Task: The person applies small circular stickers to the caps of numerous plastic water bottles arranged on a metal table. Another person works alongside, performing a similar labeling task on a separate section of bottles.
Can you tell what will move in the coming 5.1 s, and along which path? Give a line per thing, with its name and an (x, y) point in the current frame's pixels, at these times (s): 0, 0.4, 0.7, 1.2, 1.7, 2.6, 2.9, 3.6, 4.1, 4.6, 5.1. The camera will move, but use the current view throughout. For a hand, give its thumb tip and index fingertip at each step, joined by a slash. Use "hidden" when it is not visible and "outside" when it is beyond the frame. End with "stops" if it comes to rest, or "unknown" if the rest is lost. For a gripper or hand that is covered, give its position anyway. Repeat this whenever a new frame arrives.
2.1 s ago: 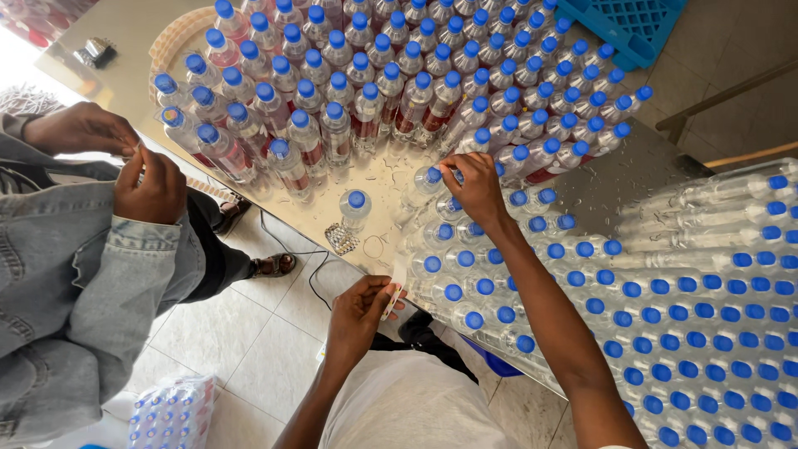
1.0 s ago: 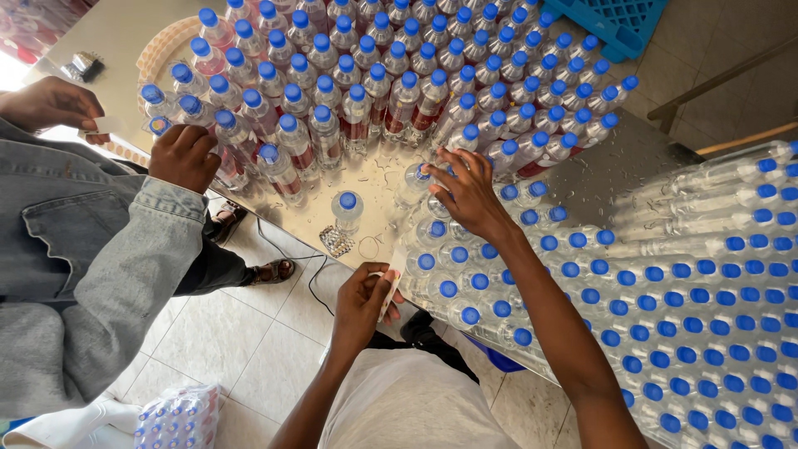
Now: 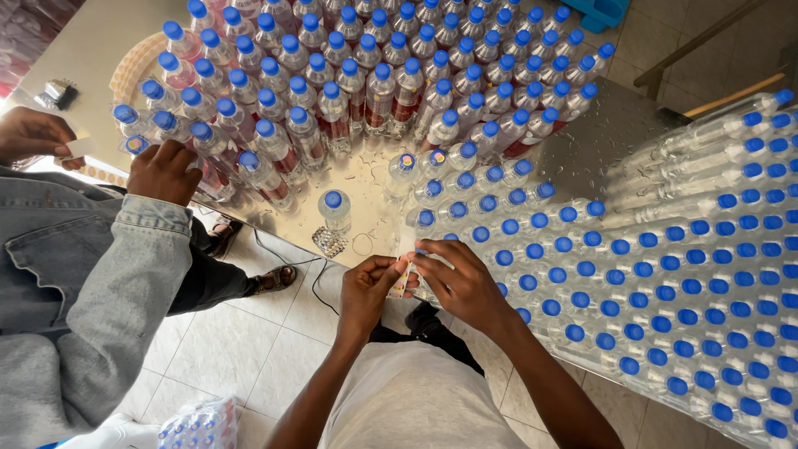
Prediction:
white sticker backing strip: (407, 259) (422, 267) (433, 275) (437, 275) (430, 277) (426, 278) (425, 277) (402, 254) (409, 265) (412, 274) (411, 280)
small round sticker: hidden hidden hidden (444, 267) (499, 189) (504, 168) (497, 171) stops
small round sticker: hidden hidden hidden hidden hidden hidden hidden (403, 250) (406, 257) (409, 264) (412, 272)
left hand: (401, 262)/(404, 263) (421, 269)/(430, 262) (434, 271)/(442, 270) (435, 272)/(445, 275) (429, 278)/(439, 282) (424, 279)/(430, 284) (423, 278)/(430, 284) (395, 264)/(409, 254) (405, 268)/(409, 259) (410, 276)/(415, 269) (406, 279)/(413, 272)
right hand: (419, 267)/(408, 258) (430, 272)/(425, 259) (444, 271)/(438, 263) (447, 269)/(440, 265) (496, 192)/(497, 190) (500, 169)/(503, 168) (495, 175)/(497, 171) (494, 195)/(490, 183) (410, 275)/(409, 254) (419, 272)/(415, 258) (421, 269)/(415, 263)

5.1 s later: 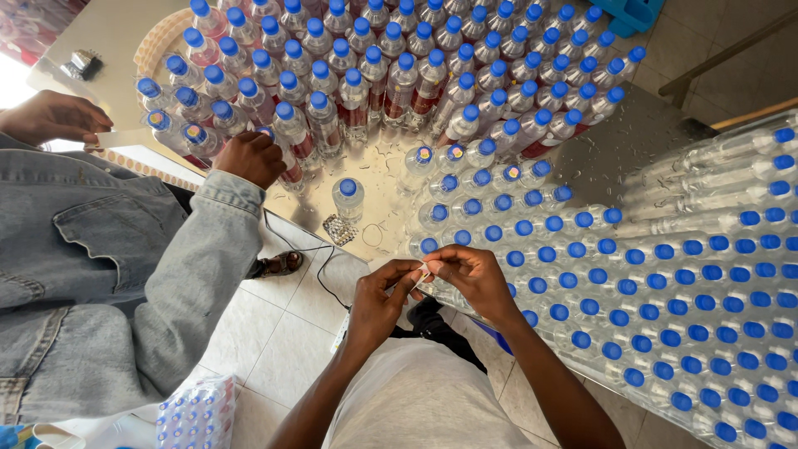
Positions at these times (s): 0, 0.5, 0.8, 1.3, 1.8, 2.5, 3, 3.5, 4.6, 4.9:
white sticker backing strip: (423, 274) (420, 269) (413, 272) (415, 272) (415, 268) (412, 265) (411, 246) (418, 270) stops
small round sticker: (425, 266) (483, 178) (497, 139) (495, 139) (491, 144) stops
small round sticker: hidden hidden hidden hidden hidden hidden (411, 243) (420, 264) (454, 178) (450, 180)
left hand: (418, 273)/(425, 266) (410, 276)/(417, 272) (404, 280)/(410, 273) (408, 278)/(413, 272) (407, 276)/(412, 271) (407, 273)/(413, 269) (399, 259)/(409, 244) (416, 271)/(424, 268) (405, 276)/(413, 274) (409, 274)/(417, 271)
right hand: (433, 263)/(427, 258) (482, 176)/(482, 177) (500, 139)/(499, 137) (498, 138)/(496, 137) (492, 147)/(491, 144) (509, 166)/(490, 152) (421, 265)/(423, 252) (426, 269)/(422, 260) (455, 178)/(454, 176) (453, 184)/(450, 179)

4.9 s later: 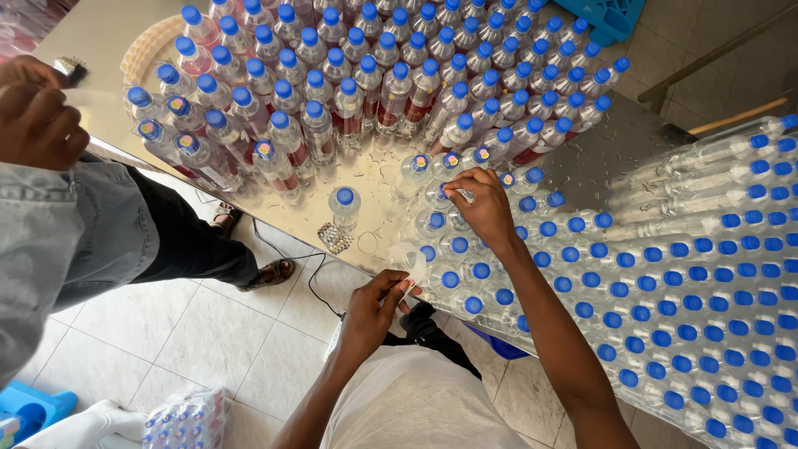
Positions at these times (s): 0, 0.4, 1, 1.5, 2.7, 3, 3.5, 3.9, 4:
white sticker backing strip: (411, 279) (413, 272) (397, 257) (411, 270) (419, 274) (420, 273) (415, 270) (407, 264) (402, 259)
small round sticker: hidden hidden (399, 253) (411, 268) (483, 181) stops
left hand: (409, 282)/(416, 280) (406, 281)/(413, 279) (386, 268)/(395, 254) (406, 274)/(413, 270) (408, 281)/(416, 280) (408, 280)/(417, 279) (405, 279)/(412, 278) (396, 269)/(406, 266) (392, 268)/(403, 256)
right hand: (448, 191)/(445, 187) (471, 210)/(446, 195) (439, 232)/(433, 220) (413, 275)/(415, 263) (484, 183)/(485, 177) (480, 188)/(480, 183) (500, 210)/(474, 194) (499, 206)/(479, 188) (495, 205)/(479, 185)

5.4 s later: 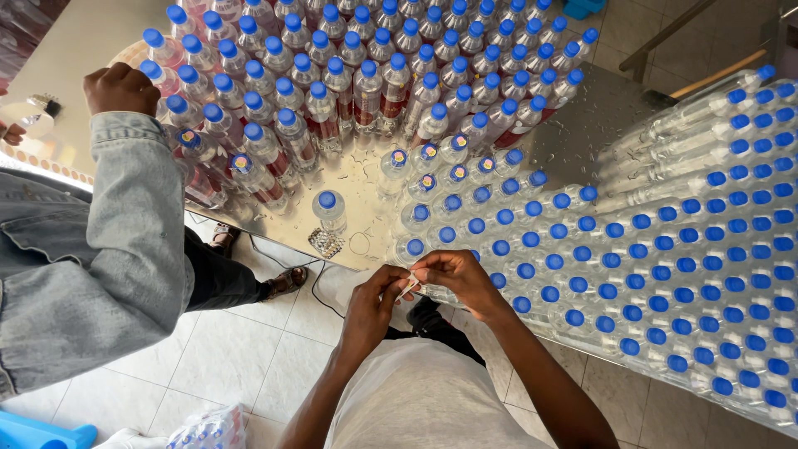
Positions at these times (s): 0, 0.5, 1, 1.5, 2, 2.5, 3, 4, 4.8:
white sticker backing strip: (410, 283) (399, 278) (396, 274) (397, 269) (393, 262) (406, 271) (422, 276) (417, 259) (411, 250)
small round sticker: (413, 273) (423, 209) stops
small round sticker: hidden hidden hidden hidden (394, 259) (406, 264) (423, 265) (485, 191) (485, 193)
left hand: (406, 281)/(412, 278) (391, 281)/(397, 279) (391, 276)/(396, 274) (391, 272)/(397, 270) (380, 266)/(389, 249) (406, 275)/(405, 266) (416, 282)/(419, 277) (409, 275)/(411, 274) (400, 260)/(407, 256)
right hand: (416, 273)/(410, 268) (426, 213)/(426, 207) (425, 216)/(423, 211) (457, 238)/(424, 222) (415, 262)/(411, 253) (410, 272)/(410, 257) (428, 268)/(426, 263) (486, 192)/(485, 190) (490, 213)/(484, 196)

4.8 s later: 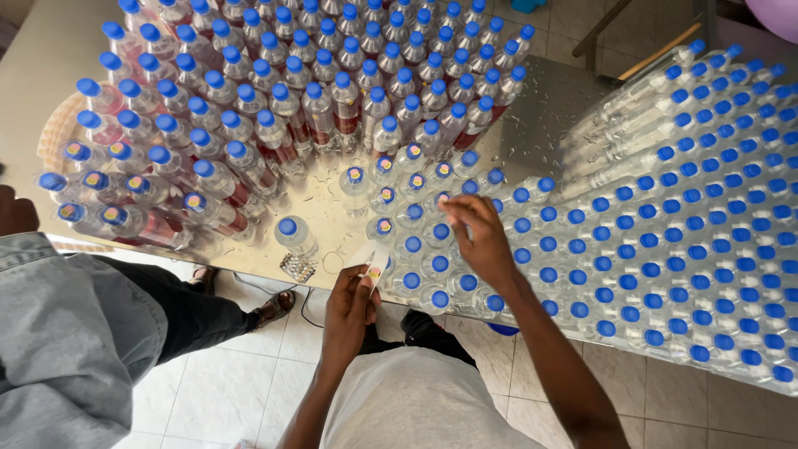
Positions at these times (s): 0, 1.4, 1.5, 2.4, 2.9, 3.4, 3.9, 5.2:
white sticker backing strip: (375, 267) (386, 278) (383, 278) (378, 280) (378, 284) (386, 298) (392, 291) (393, 285)
small round sticker: (374, 273) (419, 210) stops
small round sticker: hidden hidden hidden hidden (382, 275) (389, 291) (478, 187) (475, 186)
left hand: (365, 279)/(373, 273) (376, 296)/(380, 294) (373, 295)/(376, 294) (365, 289)/(373, 293) (378, 293)/(387, 283) (382, 299)/(390, 297) (386, 300)/(390, 300) (386, 292)/(393, 294)
right hand: (449, 219)/(441, 203) (420, 211)/(420, 206) (418, 209)/(416, 205) (444, 232)/(415, 217) (382, 289)/(378, 275) (394, 297)/(386, 288) (481, 188)/(481, 189) (496, 208)/(474, 189)

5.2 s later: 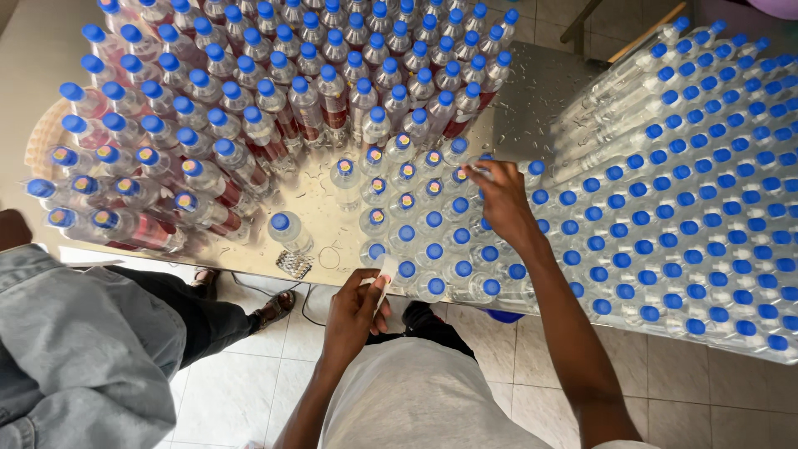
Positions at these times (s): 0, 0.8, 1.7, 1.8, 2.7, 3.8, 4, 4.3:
white sticker backing strip: (387, 272) (415, 289) (468, 268) (460, 265) (447, 261) (441, 268) (453, 289) (448, 298)
small round sticker: hidden (420, 287) (500, 154) (495, 154) (493, 161) (505, 166) stops
left hand: (380, 280)/(387, 281) (414, 290)/(423, 289) (476, 301)/(480, 303) (468, 303)/(470, 303) (452, 293)/(454, 294) (453, 285)/(455, 279) (455, 292)/(460, 288) (449, 302)/(455, 298)
right hand: (487, 192)/(464, 174) (422, 290)/(418, 277) (498, 149)/(494, 152) (494, 149)/(491, 151) (491, 165)/(485, 160) (459, 285)/(455, 276) (461, 288)/(457, 281) (457, 295)/(448, 286)

